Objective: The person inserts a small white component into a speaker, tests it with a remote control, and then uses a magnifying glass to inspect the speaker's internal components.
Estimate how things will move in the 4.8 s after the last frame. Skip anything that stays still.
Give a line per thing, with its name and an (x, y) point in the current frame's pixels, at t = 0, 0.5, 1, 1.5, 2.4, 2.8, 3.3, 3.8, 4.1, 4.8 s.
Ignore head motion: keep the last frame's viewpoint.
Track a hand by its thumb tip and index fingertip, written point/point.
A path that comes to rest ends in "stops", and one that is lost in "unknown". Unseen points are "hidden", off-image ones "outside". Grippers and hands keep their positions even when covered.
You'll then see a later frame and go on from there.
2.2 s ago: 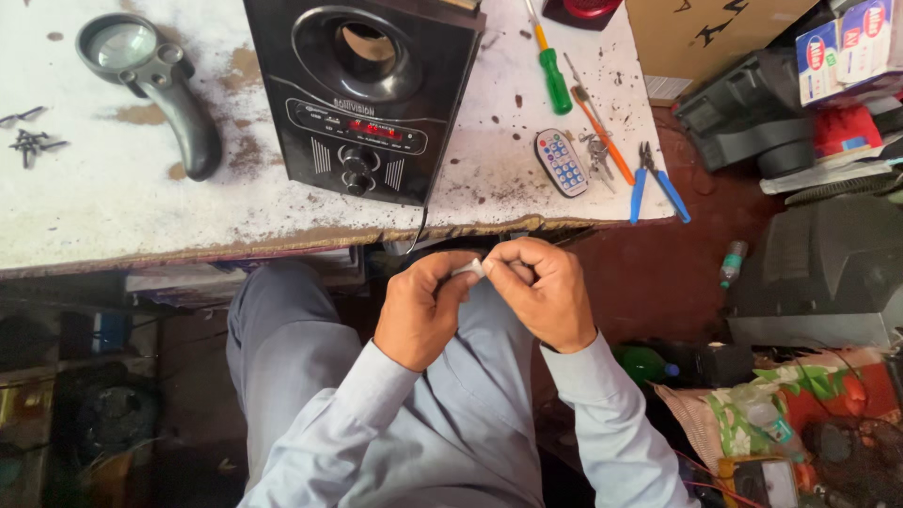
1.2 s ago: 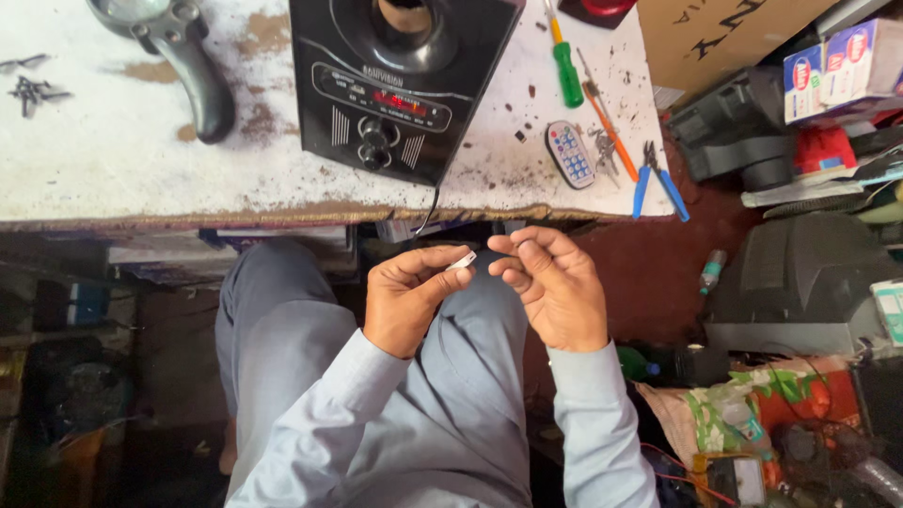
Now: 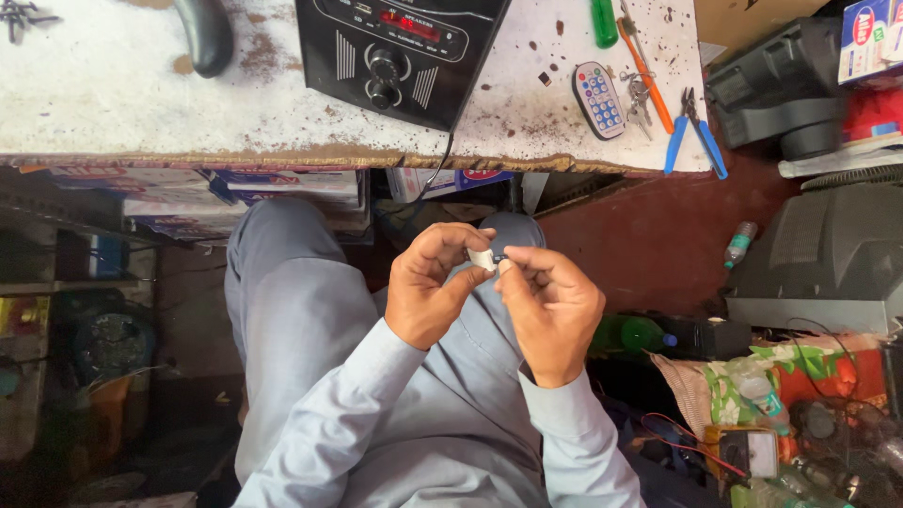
small white USB card reader: (483, 260) (485, 266) (481, 264) (491, 268) (488, 270) (490, 277) (468, 243) (484, 158) (488, 161) (415, 69)
black subwoofer speaker with loose front panel: (398, 40) (398, 40) (398, 40) (398, 40) (398, 40) (398, 40) (398, 40) (398, 40) (398, 40) outside
black microSD card: (499, 260) (503, 260) (519, 265) (503, 267) (497, 269) hidden hidden hidden hidden hidden
left hand: (488, 272)/(482, 244) (483, 271)/(486, 251) (487, 273)/(481, 250) (482, 270)/(487, 258) (473, 272)/(481, 258) (474, 273)/(480, 259) (453, 253)/(447, 213) (334, 141)/(313, 107) (340, 108)/(294, 51) (366, 70)/outside
right hand: (506, 266)/(510, 250) (507, 271)/(513, 260) (527, 272)/(523, 252) (513, 271)/(513, 262) (501, 280)/(504, 268) (493, 284)/(497, 266) (471, 248)/(473, 227) (493, 161)/(478, 145) (485, 164)/(475, 144) (377, 54)/(377, 18)

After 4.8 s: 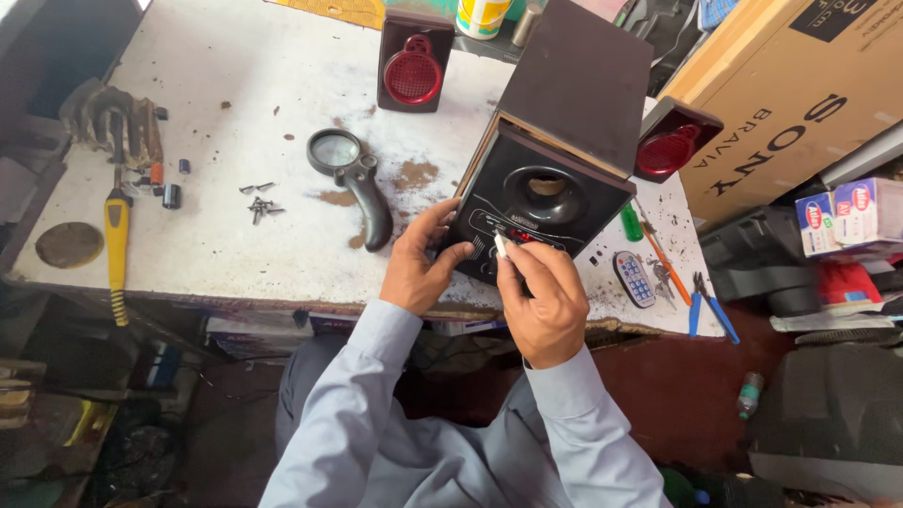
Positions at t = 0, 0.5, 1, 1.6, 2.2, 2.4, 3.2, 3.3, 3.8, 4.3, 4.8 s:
small white USB card reader: (501, 246) (489, 239) (486, 232) (489, 233) (512, 244) stops
black subwoofer speaker with loose front panel: (533, 212) (523, 209) (522, 202) (522, 209) (538, 213) (560, 218) stops
right hand: (502, 256)/(510, 241) (486, 252)/(490, 232) (483, 245)/(484, 219) (482, 248)/(486, 221) (455, 444)/(457, 443) (443, 460)/(443, 458) (448, 464)/(448, 462) stops

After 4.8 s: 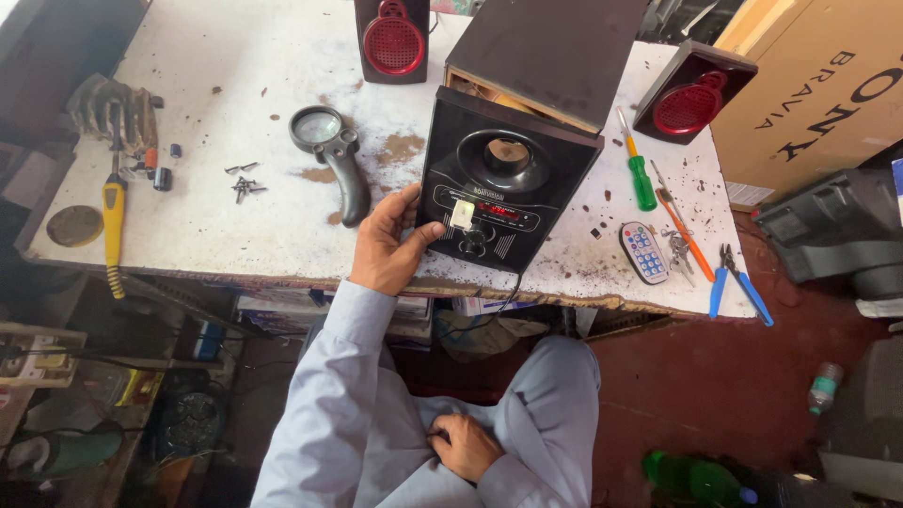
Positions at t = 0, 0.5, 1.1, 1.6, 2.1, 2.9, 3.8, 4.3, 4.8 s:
small grey remote control: (643, 253) (643, 253) (643, 253) (643, 253) (643, 253) (644, 239) (659, 233) stops
left hand: (442, 229)/(429, 186) (438, 229)/(424, 188) (388, 191)/(375, 176) (379, 186)/(375, 164) (394, 228)/(394, 178) (478, 243)/(444, 235) (465, 251)/(455, 226) (472, 244)/(448, 233) (472, 247)/(442, 227)
right hand: (433, 439)/(433, 438) (435, 440)/(435, 440) (431, 434)/(431, 433) (429, 433)/(431, 431) (629, 267)/(637, 260) (631, 239)/(654, 229) (653, 244)/(674, 232) stops

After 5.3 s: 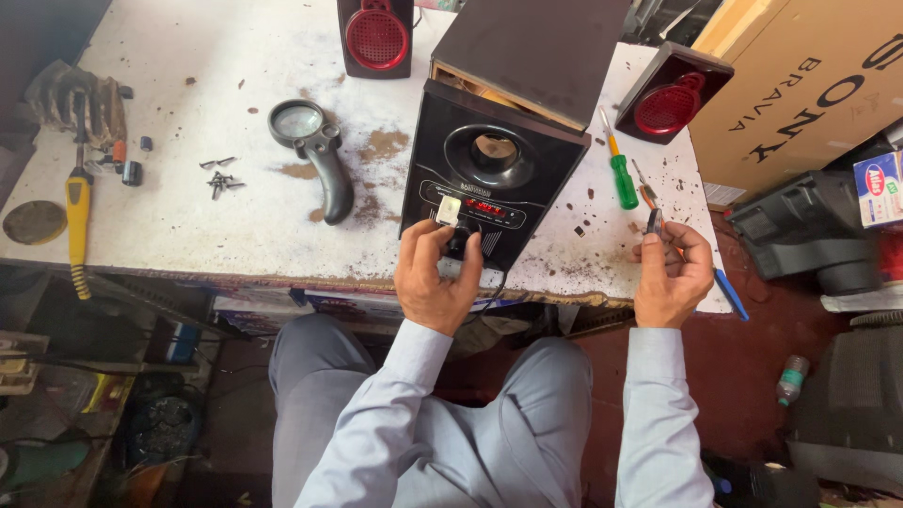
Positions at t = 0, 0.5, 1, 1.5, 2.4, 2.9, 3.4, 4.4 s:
small grey remote control: (653, 226) (652, 226) (656, 223) (639, 238) (621, 251) stops
left hand: (477, 238)/(452, 229) (473, 245)/(441, 232) (473, 253)/(448, 242) (466, 250)/(449, 237) (478, 260)/(445, 267) (471, 251)/(446, 267) (474, 253)/(449, 262) (446, 256)/(433, 238)
right hand: (650, 237)/(665, 228) (649, 237)/(665, 230) (654, 234)/(667, 228) (628, 236)/(652, 228) (519, 242)/(533, 226) (519, 244)/(526, 234) (518, 243)/(526, 233) (575, 245)/(587, 237)

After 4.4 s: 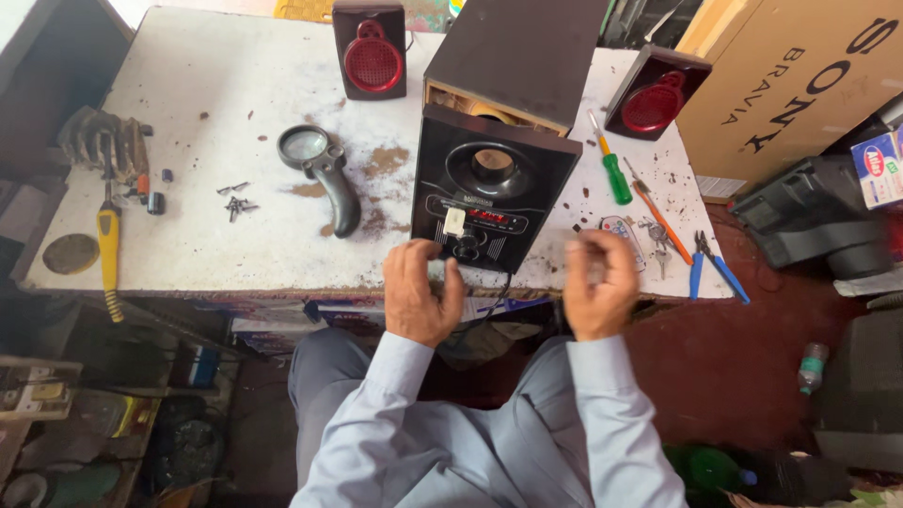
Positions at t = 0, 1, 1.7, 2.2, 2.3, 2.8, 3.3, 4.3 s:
small grey remote control: (621, 237) (576, 325) (509, 350) (502, 349) (493, 344) (489, 352) (494, 354) (497, 361)
left hand: (451, 261)/(437, 245) (500, 272)/(390, 205) (517, 275)/(403, 207) (508, 274)/(402, 204) (499, 271)/(387, 203) (509, 278)/(405, 208) (509, 278)/(397, 215) (517, 274)/(405, 209)
right hand: (575, 243)/(586, 235) (587, 310)/(561, 283) (526, 349)/(510, 314) (518, 336)/(498, 315) (509, 325)/(486, 305) (507, 337)/(483, 318) (504, 338)/(479, 317) (496, 351)/(486, 333)

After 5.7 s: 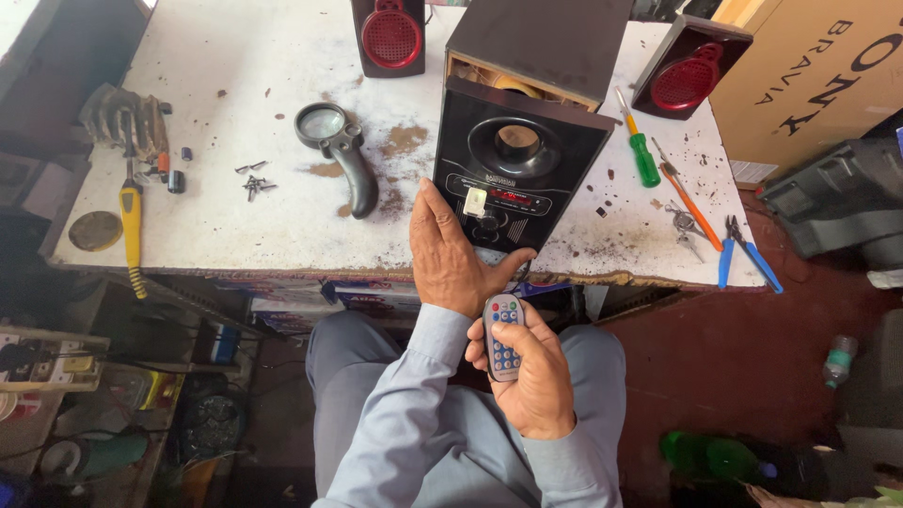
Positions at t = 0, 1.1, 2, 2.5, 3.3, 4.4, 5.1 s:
small grey remote control: (504, 337) (526, 326) (507, 336) (511, 334) (512, 335) (511, 340) (510, 342)
right hand: (503, 325)/(491, 311) (524, 314)/(516, 294) (504, 324)/(495, 306) (509, 321)/(499, 302) (511, 323)/(501, 307) (510, 329)/(502, 312) (509, 331)/(499, 315)

